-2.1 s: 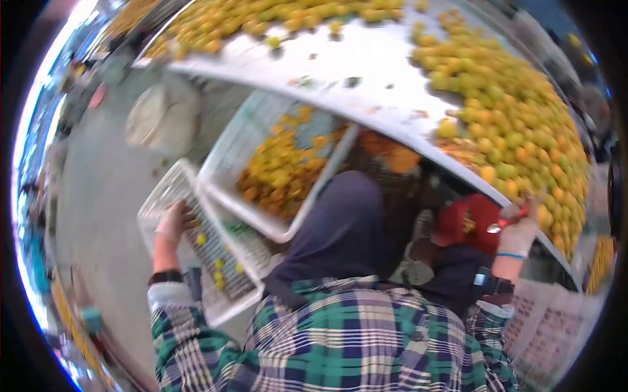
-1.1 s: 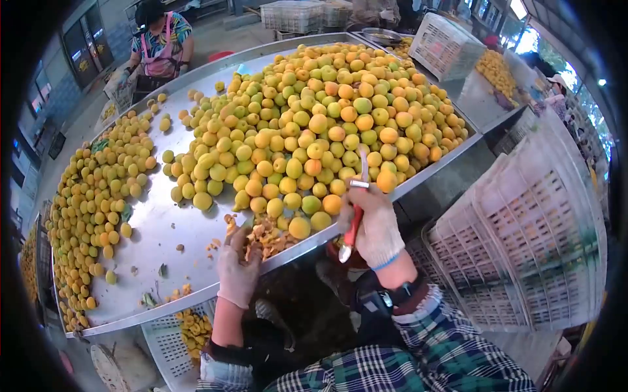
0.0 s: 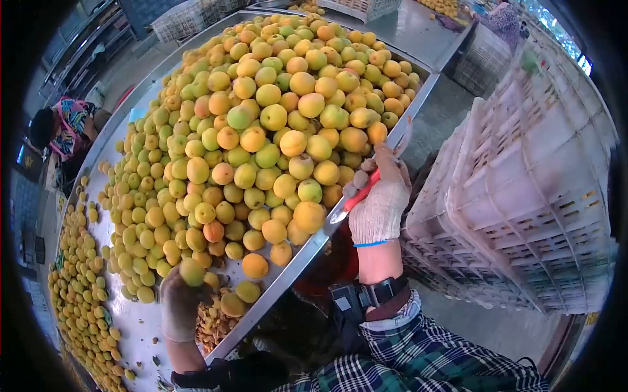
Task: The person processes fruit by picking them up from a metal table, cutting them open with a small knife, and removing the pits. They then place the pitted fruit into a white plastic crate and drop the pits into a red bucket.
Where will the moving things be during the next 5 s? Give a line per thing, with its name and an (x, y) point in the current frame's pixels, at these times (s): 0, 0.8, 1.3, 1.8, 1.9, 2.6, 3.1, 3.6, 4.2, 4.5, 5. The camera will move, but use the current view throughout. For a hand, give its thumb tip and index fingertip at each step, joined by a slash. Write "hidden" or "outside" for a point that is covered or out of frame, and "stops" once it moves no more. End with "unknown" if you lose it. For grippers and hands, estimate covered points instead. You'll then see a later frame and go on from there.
red-handled curved knife: (376, 176) (337, 189) (313, 197) (285, 219) (277, 220) (277, 221) (289, 218) (257, 260) (245, 240) (248, 248) (254, 265)
small yellow-green apricot: (192, 271) (216, 286) (215, 311) (214, 309) (214, 310) (193, 325) (187, 329) (180, 344) outside outside hidden
yellow apricot: hidden hidden (305, 233) (296, 229) (293, 231) (288, 234) (276, 243) (235, 266) (244, 255) stops
large orange apricot: (309, 216) (255, 245) (248, 285) stops
left hand: (188, 273)/(199, 265) (198, 274)/(216, 263) (205, 298)/(216, 295) (209, 297)/(213, 291) (220, 304)/(216, 292) (173, 313)/(188, 307) (164, 319)/(178, 310) (155, 329)/(172, 328) outside outside outside
right hand: (385, 148)/(380, 150) (255, 245)/(276, 231) (311, 210)/(319, 205) (291, 239)/(306, 221) (287, 243)/(305, 228) (292, 245)/(302, 220) (275, 242)/(284, 231) (249, 247)/(240, 251) (248, 254)/(252, 242) (241, 251)/(253, 239) (248, 264)/(246, 243)

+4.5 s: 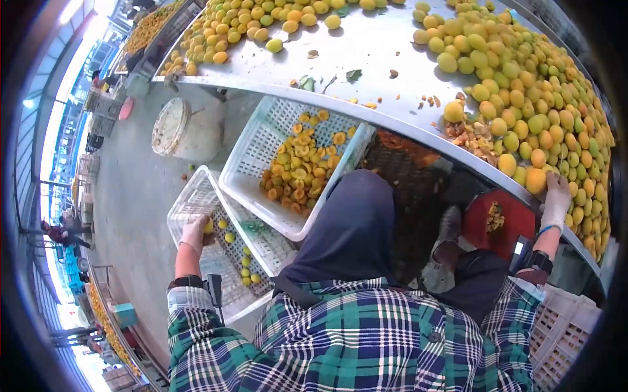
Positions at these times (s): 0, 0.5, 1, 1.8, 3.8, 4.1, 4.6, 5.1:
red-handled curved knife: (559, 178) (568, 190) (578, 205) (533, 137) hidden hidden (490, 138) (494, 141)
yellow apricot: (548, 172) (546, 171) (577, 185) (493, 116) (475, 122) (477, 120) (488, 120) (498, 118)
left hand: (205, 213)/(207, 217) (257, 121)/(262, 117) (535, 110)/(525, 114) (495, 94)/(499, 107) (474, 95)/(489, 115) (479, 92)/(490, 118) (490, 93)/(497, 110) (508, 108)/(503, 113)
right hand: (551, 171)/(550, 176) (541, 177)/(546, 170) (584, 194)/(576, 186) (530, 137)/(525, 122) (497, 145)/(515, 131) (488, 149)/(510, 134) (480, 152)/(507, 134) (491, 141)/(505, 131)

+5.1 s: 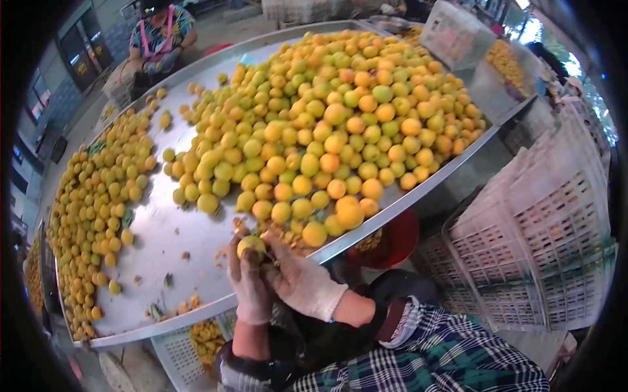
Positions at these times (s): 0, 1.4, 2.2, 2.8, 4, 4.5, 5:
red-handled curved knife: (271, 261) hidden (266, 266) (270, 274) (312, 232) (305, 259) (326, 305)
yellow apricot: (251, 249) (248, 249) (277, 264) (279, 269) (272, 254) (285, 275) (277, 269)
left hand: (242, 248)/(254, 234) (227, 246)/(252, 233) (292, 267)/(282, 256) (296, 274)/(278, 258) (291, 261)/(268, 244) (309, 285)/(288, 258) (280, 268)/(279, 255)
right hand: (266, 268)/(274, 234) (265, 276)/(271, 235) (287, 270)/(292, 255) (283, 276)/(287, 263) (304, 254)/(307, 238) (291, 271)/(292, 276) (286, 271)/(284, 280)

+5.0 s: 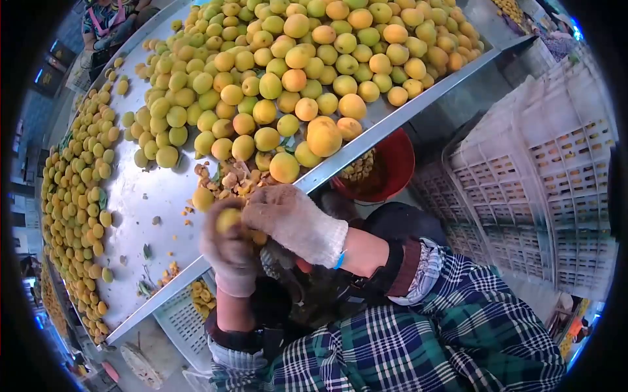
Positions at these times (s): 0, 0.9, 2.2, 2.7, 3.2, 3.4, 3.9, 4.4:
red-handled curved knife: (300, 262) (227, 233) (326, 134) (348, 122) (325, 139) (306, 138) (316, 131) (333, 136)
yellow apricot: (232, 222) (220, 204) (250, 217) (286, 226) (293, 240) (296, 246) (297, 256) (285, 234)
left hand: (227, 224)/(234, 203) (186, 202)/(218, 172) (217, 193)/(255, 187) (258, 189)/(296, 203) (284, 215)/(290, 198) (283, 223)/(294, 205) (299, 224)/(315, 233) (263, 206)/(296, 206)
right hand: (243, 223)/(246, 234) (240, 237)/(228, 203) (313, 113)/(302, 84) (298, 130)/(287, 115) (277, 169)/(274, 168) (284, 155)/(273, 163) (297, 136)/(272, 166) (335, 109)/(301, 148)

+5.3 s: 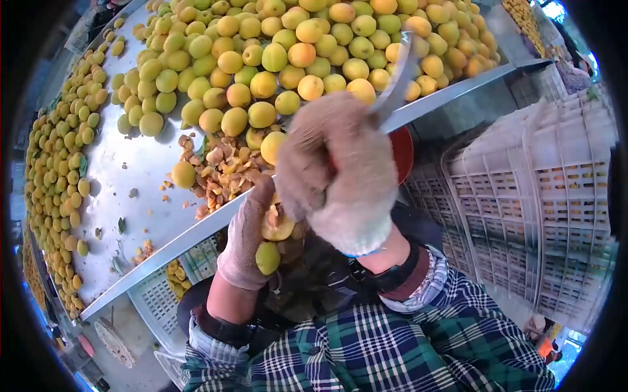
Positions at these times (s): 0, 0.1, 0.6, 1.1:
red-handled curved knife: (378, 113) (402, 116) (227, 210) (254, 166)
yellow apricot: (277, 225) (264, 210) (223, 187) (181, 201)
left hand: (263, 181)/(289, 188) (233, 171)/(279, 190) (192, 176)/(228, 159) (149, 180)/(183, 173)
right hand: (334, 105)/(311, 145) (359, 87)/(333, 124) (232, 213)/(228, 191) (240, 162)/(238, 148)

